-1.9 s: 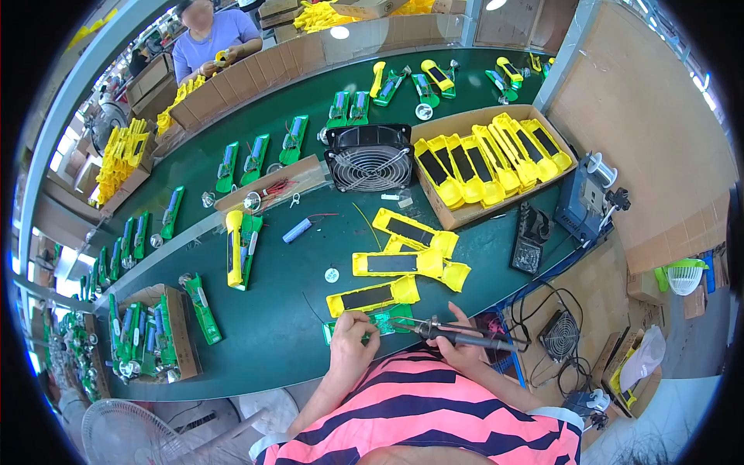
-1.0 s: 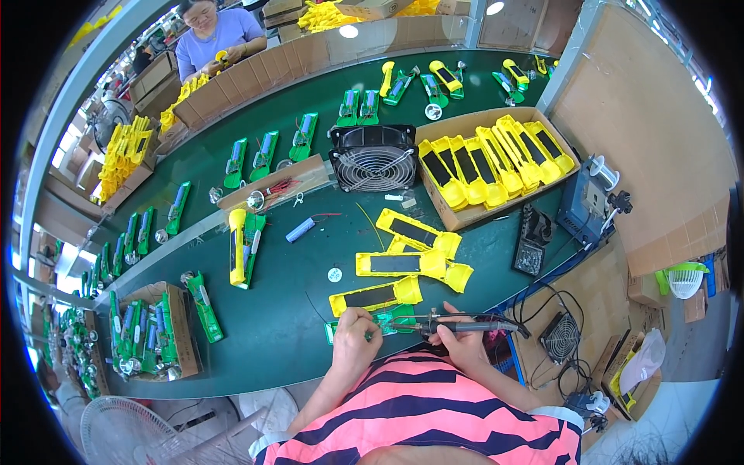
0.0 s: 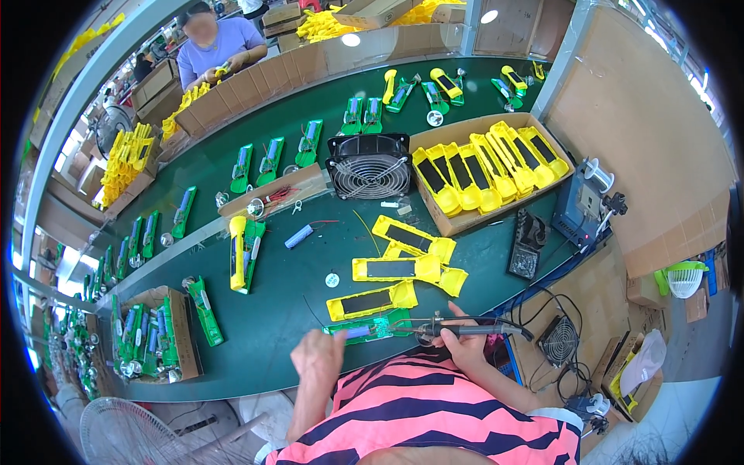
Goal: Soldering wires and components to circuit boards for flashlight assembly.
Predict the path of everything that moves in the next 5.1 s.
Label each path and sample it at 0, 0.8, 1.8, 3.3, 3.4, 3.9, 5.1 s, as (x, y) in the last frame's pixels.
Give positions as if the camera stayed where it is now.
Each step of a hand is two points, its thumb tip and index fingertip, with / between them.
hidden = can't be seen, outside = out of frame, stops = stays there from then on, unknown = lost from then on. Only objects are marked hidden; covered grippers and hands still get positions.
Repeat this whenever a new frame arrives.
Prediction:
soldering iron: (456, 329) (452, 325) (462, 311) (463, 317) (461, 317) (455, 297) (470, 304)
yellow flashlight shell with solar panel: (371, 301) (371, 301) (371, 301) (371, 301) (371, 301) (368, 300) (363, 83)
green flashlight body with circuit board: (372, 328) (373, 327) (374, 326) (375, 326) (374, 325) (372, 327) (368, 106)
left hand: (340, 335)/(327, 347) (370, 347)/(378, 334) (372, 346)/(378, 334) (371, 346)/(379, 336) (371, 346)/(379, 336) (327, 304)/(328, 285) (362, 115)/(370, 99)
right hand: (440, 330)/(440, 325) (437, 326)/(437, 323) (449, 312)/(452, 302) (447, 318)/(446, 309) (447, 316)/(449, 307) (447, 300)/(454, 281) (457, 320)/(468, 299)

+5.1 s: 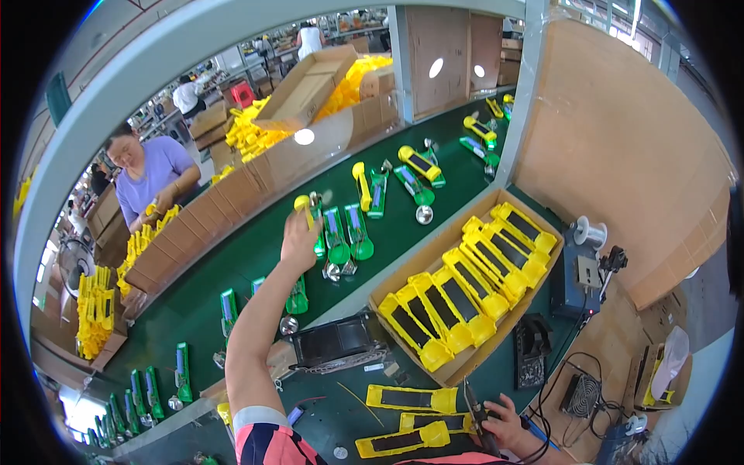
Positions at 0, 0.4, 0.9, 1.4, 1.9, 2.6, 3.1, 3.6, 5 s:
soldering iron: (480, 422) (476, 428) (485, 418) (501, 428) (437, 461) (432, 449) (427, 452) (449, 461) (447, 458)
yellow flashlight shell with solar panel: (305, 213) (309, 242) stops
green flashlight body with circuit board: (317, 232) (317, 253) (318, 338) stops
yellow flashlight shell with solar panel: (436, 423) (436, 423) (440, 426) outside outside outside stops
green flashlight body with circuit board: (336, 234) (323, 235) outside outside outside stops
left hand: (314, 247)/(317, 226) (333, 249)/(328, 221) outside/(423, 453) outside outside outside outside stops
right hand: (472, 437)/(477, 423) (466, 438)/(473, 425) (474, 421)/(472, 410) (487, 440)/(488, 421) (444, 462)/(429, 456) (420, 455)/(417, 452) (416, 458)/(413, 455) outside/(431, 460) outside/(429, 456)

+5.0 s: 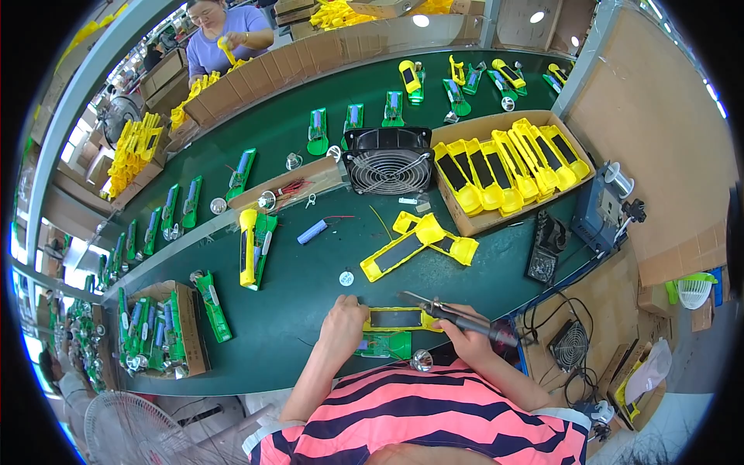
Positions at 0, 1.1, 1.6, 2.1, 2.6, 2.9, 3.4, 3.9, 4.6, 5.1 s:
soldering iron: (456, 319) (453, 319) (429, 317) (464, 304) (455, 308) (466, 313) (424, 328) (425, 325) (434, 328) (422, 311)
yellow flashlight shell with solar panel: (395, 319) (404, 318) (377, 317) (377, 316) (376, 316) (374, 316) (373, 316) (377, 312) stops
left hand: (359, 318)/(362, 318) (387, 332)/(390, 321) (390, 330)/(396, 321) (385, 321)/(385, 320) (383, 321)/(384, 320) (383, 321)/(383, 321) (383, 322)/(382, 321) (357, 321)/(341, 309) (345, 319)/(346, 319) (343, 313)/(343, 315)
right hand: (439, 321)/(440, 310) (438, 333)/(446, 305) (420, 331)/(424, 303) (447, 313)/(448, 304) (438, 314)/(439, 308) (449, 319)/(448, 312) (411, 348)/(414, 310) (417, 338)/(416, 310) (425, 337)/(426, 317) (410, 316)/(409, 310)

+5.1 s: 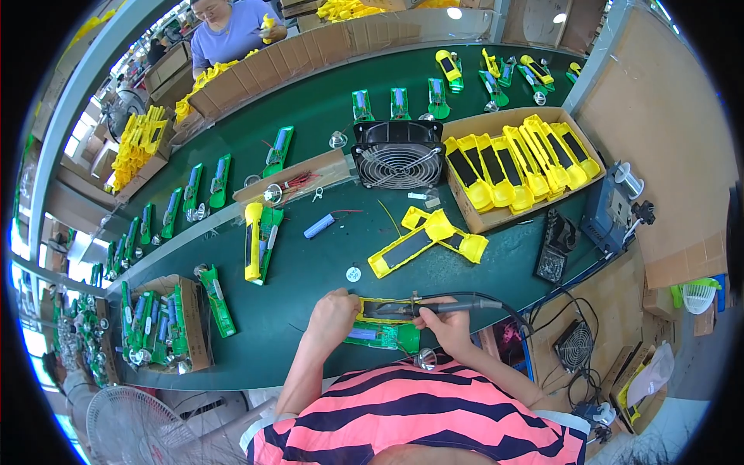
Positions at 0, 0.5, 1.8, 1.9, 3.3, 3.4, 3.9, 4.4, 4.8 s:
soldering iron: (432, 307) (424, 305) (412, 331) (411, 331) (462, 328) (457, 326) (453, 321) (464, 323) (460, 326)
yellow flashlight shell with solar panel: (391, 309) (386, 310) (389, 308) (388, 308) (383, 294) stops
green flashlight body with circuit board: (379, 336) (379, 336) (379, 336) (379, 336) (385, 320) (384, 320) (384, 319) (382, 318) (372, 320)
left hand: (354, 307)/(354, 309) (353, 309)/(354, 311) (341, 308)/(346, 308) (341, 308)/(345, 308) (377, 329)/(375, 327) (377, 329)/(375, 327) (375, 327)/(374, 325) (373, 325)/(372, 323) (352, 335)/(342, 341)
right hand: (420, 312)/(420, 306) (411, 308)/(409, 304) (403, 353)/(405, 319) (403, 353)/(404, 319) (440, 331)/(441, 322) (438, 328)/(440, 320) (435, 327)/(437, 316) (444, 327)/(446, 315) (440, 327)/(440, 321)

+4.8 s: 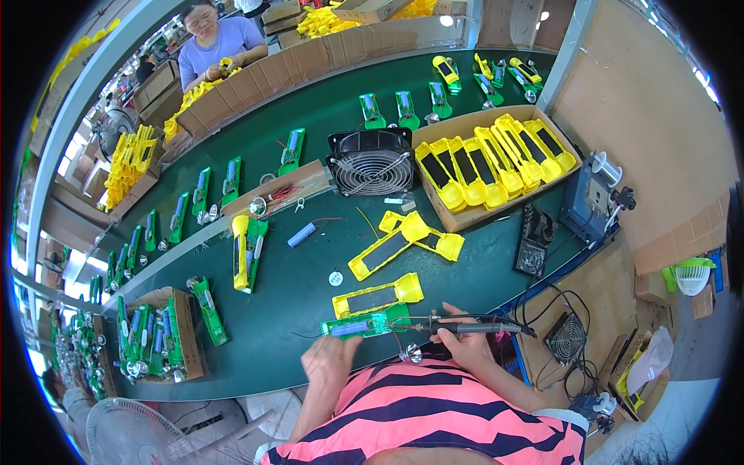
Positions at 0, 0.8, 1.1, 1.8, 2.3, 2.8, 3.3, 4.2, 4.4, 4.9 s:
soldering iron: (455, 327) (450, 321) (448, 320) (452, 315) (470, 317) (501, 283) (505, 278) (513, 290) (502, 291) (464, 265)
yellow flashlight shell with solar panel: (377, 298) (377, 298) (377, 298) (377, 298) (377, 298) (366, 319) (382, 177) (412, 82) (416, 69) (416, 69)
green flashlight body with circuit board: (370, 324) (371, 323) (370, 323) (369, 322) (373, 322) (376, 322) (395, 206) (427, 95) (431, 78) (431, 78)
green flashlight body with circuit board: (406, 109) (406, 109) (406, 109) (406, 109) (406, 109) (406, 109) (406, 109) (461, 44) (456, 136) (382, 324)
left hand: (351, 339)/(342, 346) (368, 343)/(375, 334) (367, 343)/(374, 335) (365, 341)/(372, 334) (348, 321)/(347, 313) (355, 354)/(337, 337) (341, 220)/(333, 191) (452, 69)/(463, 38) (447, 168)/(505, 134) (368, 332)/(357, 312)
right hand: (436, 329)/(435, 323) (433, 325)/(433, 320) (430, 325)/(432, 319) (438, 322)/(437, 311) (458, 317)/(457, 306) (490, 283)/(500, 273) (491, 280)/(507, 268) (497, 287)/(507, 273) (489, 288)/(499, 279) (466, 262)/(457, 243)

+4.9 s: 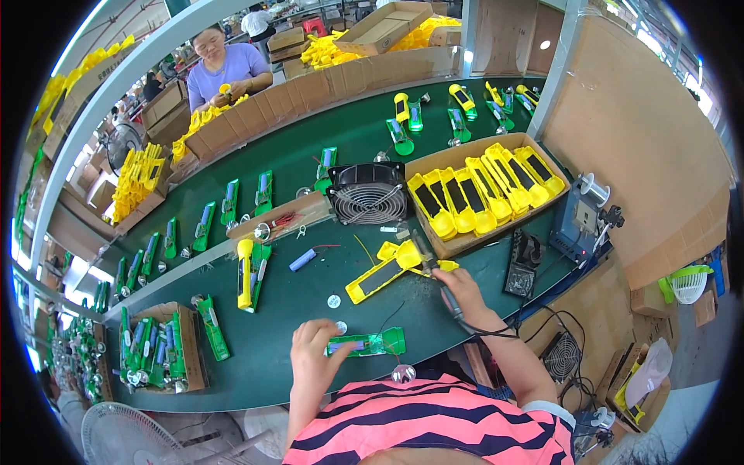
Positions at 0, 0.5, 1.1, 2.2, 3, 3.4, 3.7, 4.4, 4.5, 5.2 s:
soldering iron: (444, 291) (485, 323) (429, 346) (432, 328) (437, 335) (434, 333) (428, 330) (440, 323) (439, 323) (450, 326)
yellow flashlight shell with solar panel: (416, 263) (441, 305) (382, 332) (381, 333) (384, 334) (384, 333) (379, 331) (366, 333) stops
left hand: (354, 352)/(344, 334) (388, 329)/(384, 320) (347, 333)/(348, 334) (348, 340)/(352, 337) (348, 334)/(349, 330) (372, 365)/(375, 362) (379, 352)/(380, 349) (374, 338)/(375, 336) stops
right hand: (447, 288)/(437, 270) (473, 324)/(474, 310) (415, 349)/(414, 333) (418, 331)/(416, 324) (421, 347)/(419, 325) (420, 346)/(422, 321) (413, 344)/(420, 317) (426, 329)/(425, 322) (424, 330)/(424, 323) (436, 331)/(434, 325)

